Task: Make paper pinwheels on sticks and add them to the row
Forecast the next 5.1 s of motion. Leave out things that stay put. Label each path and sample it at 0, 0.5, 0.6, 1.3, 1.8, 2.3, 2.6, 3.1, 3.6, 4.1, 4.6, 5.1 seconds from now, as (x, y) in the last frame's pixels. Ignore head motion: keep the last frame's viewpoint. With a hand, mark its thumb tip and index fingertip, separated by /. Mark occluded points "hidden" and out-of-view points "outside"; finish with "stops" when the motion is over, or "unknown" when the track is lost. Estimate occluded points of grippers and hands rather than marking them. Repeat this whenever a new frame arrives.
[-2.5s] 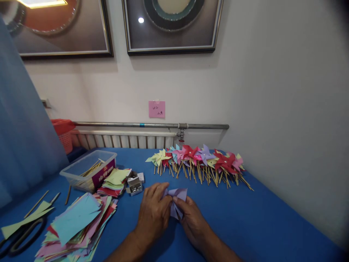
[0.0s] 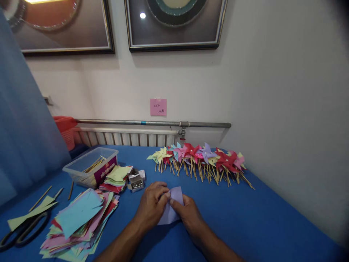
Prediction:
lavender paper square: (171, 205) (172, 205) (172, 205) (172, 201) (172, 201) (170, 201) (171, 202) (171, 202) (172, 198) (170, 196) (169, 198) (171, 200)
left hand: (168, 192)/(173, 195) (169, 193)/(172, 195) (169, 193)/(172, 196) (164, 185)/(161, 182) (171, 197)/(166, 190) (169, 195)/(165, 189) (169, 197)/(165, 190) (167, 202)/(172, 193) (168, 194)/(166, 182) (176, 196)/(171, 187) (170, 196)/(168, 189) (171, 199)/(170, 192)
right hand: (168, 198)/(166, 197) (169, 198)/(167, 197) (167, 199)/(167, 198) (172, 195)/(173, 191) (170, 197)/(172, 192) (172, 195)/(172, 190) (175, 192)/(177, 182) (176, 207)/(168, 186) (175, 196)/(175, 180) (172, 193)/(177, 185) (169, 195)/(171, 190) (172, 198)/(169, 197)

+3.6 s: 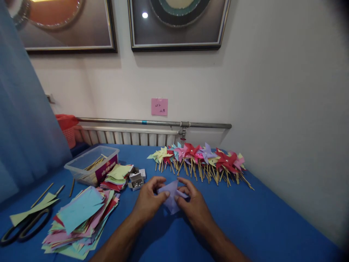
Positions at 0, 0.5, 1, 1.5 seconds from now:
left hand: (168, 193)/(166, 181) (176, 195)/(171, 186) (171, 195)/(168, 188) (171, 197)/(171, 191)
right hand: (175, 195)/(175, 179) (172, 191)/(177, 184) (170, 194)/(171, 189) (172, 196)/(170, 196)

